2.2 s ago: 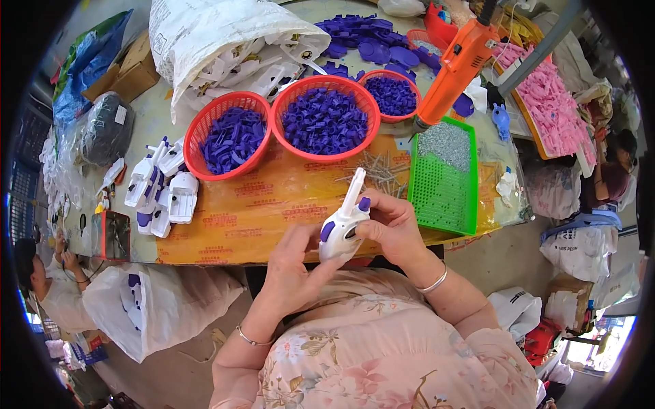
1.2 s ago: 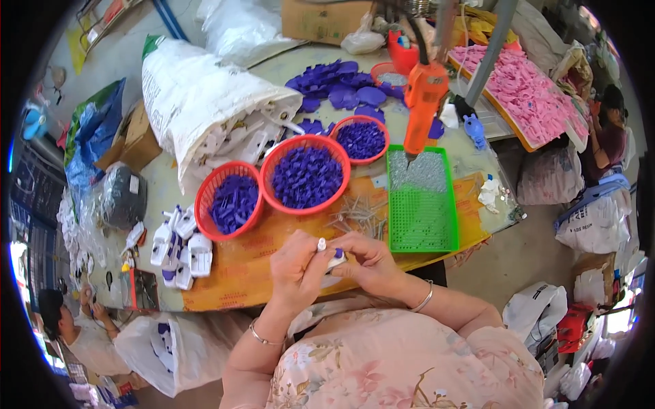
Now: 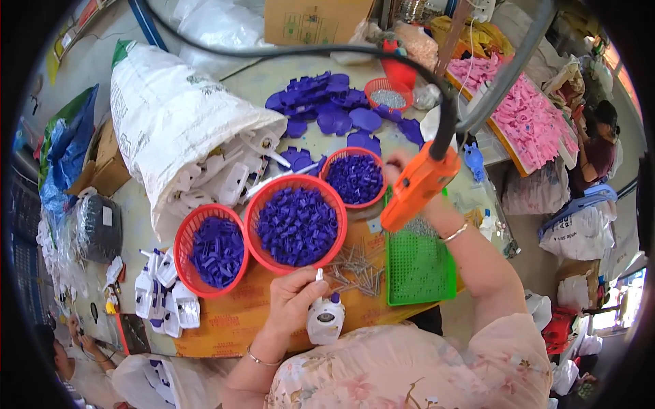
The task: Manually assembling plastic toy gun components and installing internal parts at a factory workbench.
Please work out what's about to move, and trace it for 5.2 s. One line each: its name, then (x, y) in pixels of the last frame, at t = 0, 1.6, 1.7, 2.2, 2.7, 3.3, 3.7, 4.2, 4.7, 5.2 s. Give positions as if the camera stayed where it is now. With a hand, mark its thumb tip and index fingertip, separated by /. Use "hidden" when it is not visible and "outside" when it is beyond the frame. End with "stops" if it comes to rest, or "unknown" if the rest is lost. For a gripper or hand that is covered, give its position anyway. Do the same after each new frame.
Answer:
white toy walkie-talkie casing: (325, 318) (340, 338) (340, 338) (323, 326) (316, 287) (309, 291) (302, 291) (310, 293) (310, 301) (318, 314)
small purple antenna cap: hidden hidden hidden (301, 277) (272, 220) (267, 224) (250, 239) (268, 223) (265, 249) (312, 275)
left hand: (325, 285)/(328, 286) (346, 306)/(337, 286) (346, 307)/(336, 284) (310, 286)/(304, 262) (259, 290)/(266, 265) (337, 328)/(331, 322) (334, 329)/(330, 317) (335, 335)/(333, 323) (303, 315)/(288, 301) (318, 328)/(307, 314)
right hand: (393, 163)/(390, 160) (346, 296)/(344, 294) (346, 296)/(345, 294) (342, 288)/(338, 269) (338, 312)/(328, 314) (337, 310)/(325, 313) (337, 300)/(320, 313) (336, 311)/(318, 312) (332, 318)/(320, 310) (335, 315)/(320, 289)

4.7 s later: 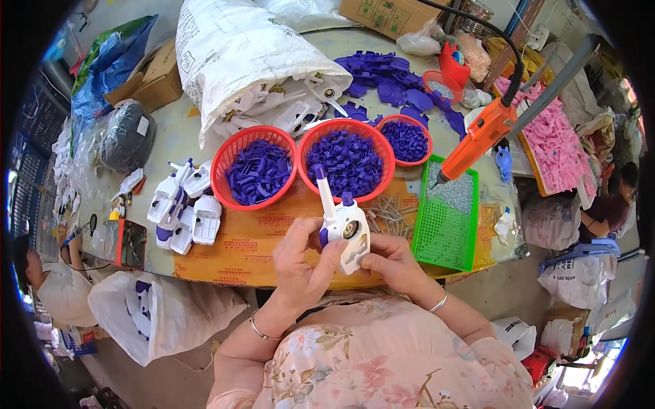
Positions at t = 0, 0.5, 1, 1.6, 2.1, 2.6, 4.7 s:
white toy walkie-talkie casing: (346, 232) (353, 244) (354, 254) (349, 255) (351, 260) (346, 267) (362, 236)
small purple antenna cap: (318, 171) (358, 202) (357, 198) (306, 216) (318, 204) (314, 215) (319, 219)
left hand: (338, 242)/(329, 224) (349, 259)/(346, 238) (338, 258)/(342, 243) (330, 231)/(337, 229) (327, 214)/(339, 227) (324, 227)/(331, 238) (338, 224)/(347, 227)
right hand: (359, 258)/(348, 249) (368, 250)/(359, 222) (369, 254)/(357, 231) (352, 263)/(346, 236) (430, 128)/(430, 124) (416, 121)/(418, 114) (373, 264)/(382, 223)

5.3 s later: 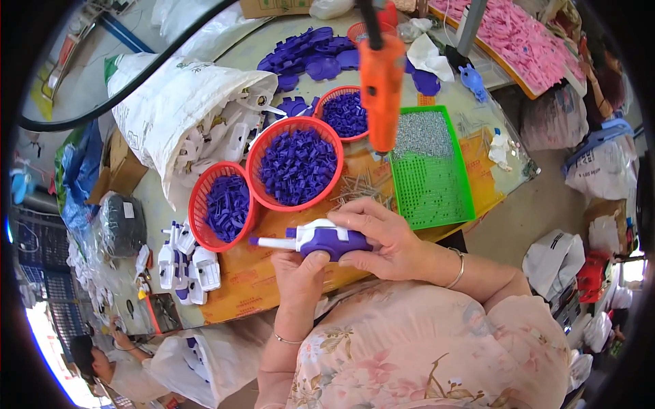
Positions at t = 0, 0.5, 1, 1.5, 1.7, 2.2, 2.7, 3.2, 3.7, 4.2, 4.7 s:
white toy walkie-talkie casing: (325, 237) (321, 251) (319, 247) (320, 246) (325, 233) (327, 235) (330, 241) (334, 236) (326, 230) (332, 240) (338, 242)
small purple antenna cap: (254, 241) (243, 262) (244, 266) (245, 250) (252, 230) (259, 232) (262, 248) (263, 223) (278, 191) (285, 194) (290, 198)
purple oval cover plate: (334, 243) (326, 258) (324, 254) (325, 251) (331, 241) (331, 245) (334, 247) (336, 242) hidden hidden hidden
left hand: (325, 256)/(309, 224) (323, 275)/(310, 233) (329, 273)/(313, 231) (334, 271)/(315, 229) (343, 258)/(317, 213) (341, 255)/(329, 212) (340, 256)/(322, 222) (338, 254)/(318, 214) (336, 242)/(313, 209) (347, 249)/(319, 214) (351, 251)/(328, 219)
right hand: (347, 259)/(333, 215) (345, 269)/(331, 230) (348, 263)/(340, 220) (338, 259)/(328, 228) (341, 252)/(339, 219) (334, 257)/(339, 220) (338, 258)/(332, 226) (338, 258)/(337, 223) (345, 254)/(333, 219) (351, 241)/(335, 223) (355, 240)/(333, 221)

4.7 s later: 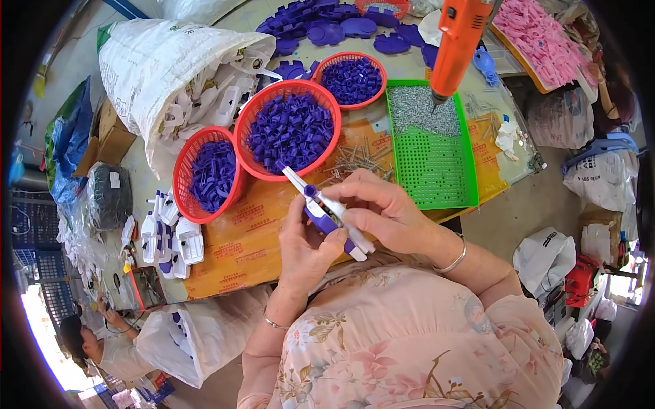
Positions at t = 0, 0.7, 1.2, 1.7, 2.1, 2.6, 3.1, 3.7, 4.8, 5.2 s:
white toy walkie-talkie casing: (332, 218) (332, 214) (313, 208) (317, 216) (318, 225) (303, 282) (272, 316) (302, 234) (306, 230) (308, 233)
small purple antenna cap: (281, 166) (278, 167) (251, 179) (263, 188) (265, 192) (279, 221) (279, 221) hidden hidden hidden
purple oval cover plate: hidden hidden (320, 211) (328, 216) (325, 225) (297, 296) (248, 335) (307, 230) (333, 206) (337, 205)
left hand: (345, 228)/(322, 191) (343, 223)/(320, 190) (300, 218)/(297, 192) (330, 239)/(303, 193) (297, 215)/(301, 189) (336, 266)/(331, 269) (296, 314)/(294, 318) (259, 205)/(282, 207) (305, 254)/(293, 200) (295, 245)/(298, 207)
right hand: (350, 216)/(328, 194) (348, 211)/(333, 190) (342, 234)/(335, 195) (335, 248)/(330, 198) (334, 258)/(327, 192) (344, 247)/(346, 230) (375, 291)/(382, 278) (318, 267)/(313, 207) (333, 242)/(330, 186) (336, 237)/(337, 190)

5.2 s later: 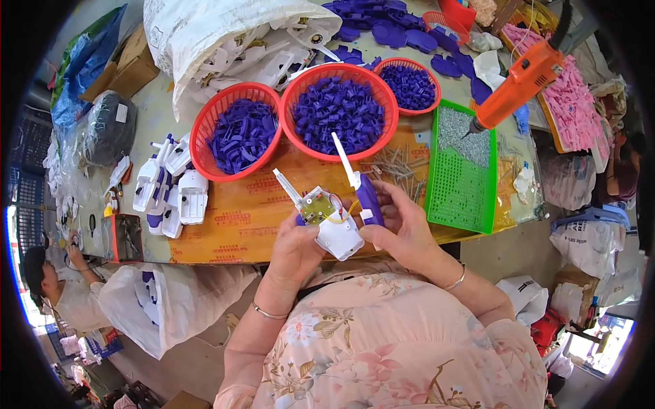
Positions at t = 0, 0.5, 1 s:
left hand: (318, 230)/(327, 192) (326, 221)/(327, 198) (337, 221)/(329, 196)
right hand: (363, 231)/(371, 185) (366, 231)/(366, 195) (365, 226)/(368, 207)

